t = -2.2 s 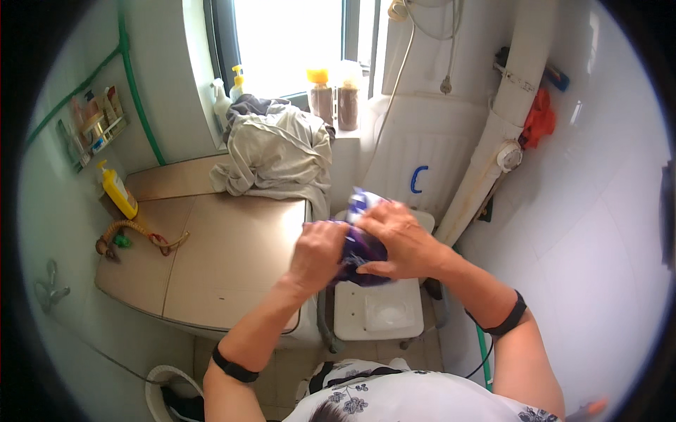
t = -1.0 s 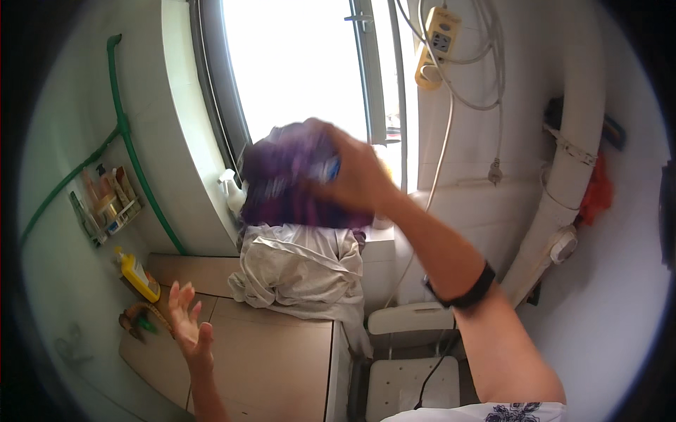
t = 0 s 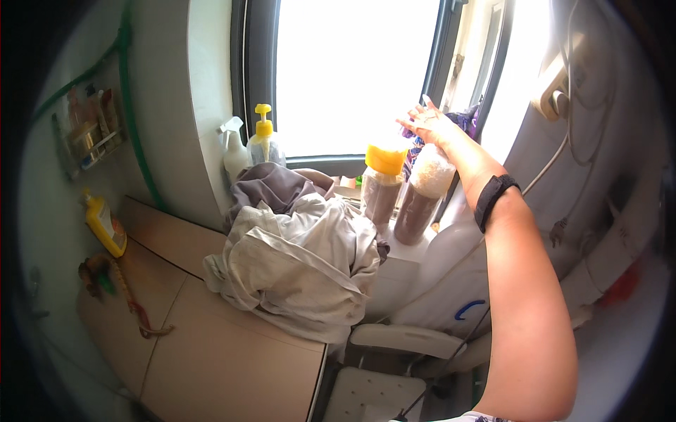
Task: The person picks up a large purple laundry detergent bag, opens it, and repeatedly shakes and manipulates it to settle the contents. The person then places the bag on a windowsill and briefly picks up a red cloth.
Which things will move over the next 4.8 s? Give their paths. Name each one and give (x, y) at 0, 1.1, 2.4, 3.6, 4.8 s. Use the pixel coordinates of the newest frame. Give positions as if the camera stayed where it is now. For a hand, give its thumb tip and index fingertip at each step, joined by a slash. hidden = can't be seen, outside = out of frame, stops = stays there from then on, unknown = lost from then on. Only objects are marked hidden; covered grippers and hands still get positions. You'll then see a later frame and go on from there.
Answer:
purple laundry detergent bag: (439, 133) (415, 157) hidden hidden hidden
left hand: outside/(146, 421) outside outside outside unknown
right hand: (419, 134)/(394, 116) (420, 129)/(419, 136) (429, 408)/(431, 403) outside unknown

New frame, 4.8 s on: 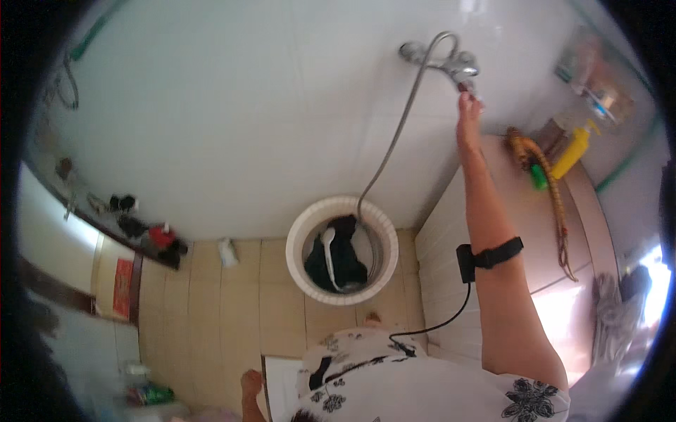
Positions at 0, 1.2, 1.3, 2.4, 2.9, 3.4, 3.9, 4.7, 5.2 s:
left hand: (260, 375)/(257, 377) (281, 404)/(281, 405) (278, 410)/(280, 410) outside outside (169, 402)/(169, 396) (181, 397)/(182, 391) (218, 349)/(216, 347) (266, 393)/(261, 387)
right hand: (465, 97)/(470, 96) (270, 229)/(270, 228) (259, 237)/(260, 236) (91, 362)/(91, 362) unknown

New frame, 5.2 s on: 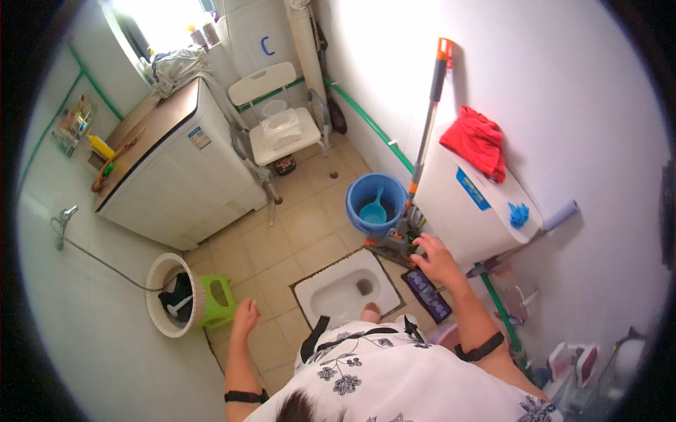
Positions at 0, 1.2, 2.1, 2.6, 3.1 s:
red cloth: (475, 141) (475, 141) (301, 129) (309, 148) (323, 104)
left hand: (253, 302)/(254, 309) (266, 153)/(261, 156) (294, 128)/(307, 131) (292, 138)/(297, 140) (264, 128)/(261, 127)
right hand: (415, 258)/(417, 244) (448, 139)/(465, 126) (302, 119)/(296, 115) (302, 107)/(299, 115) (308, 83)/(308, 85)

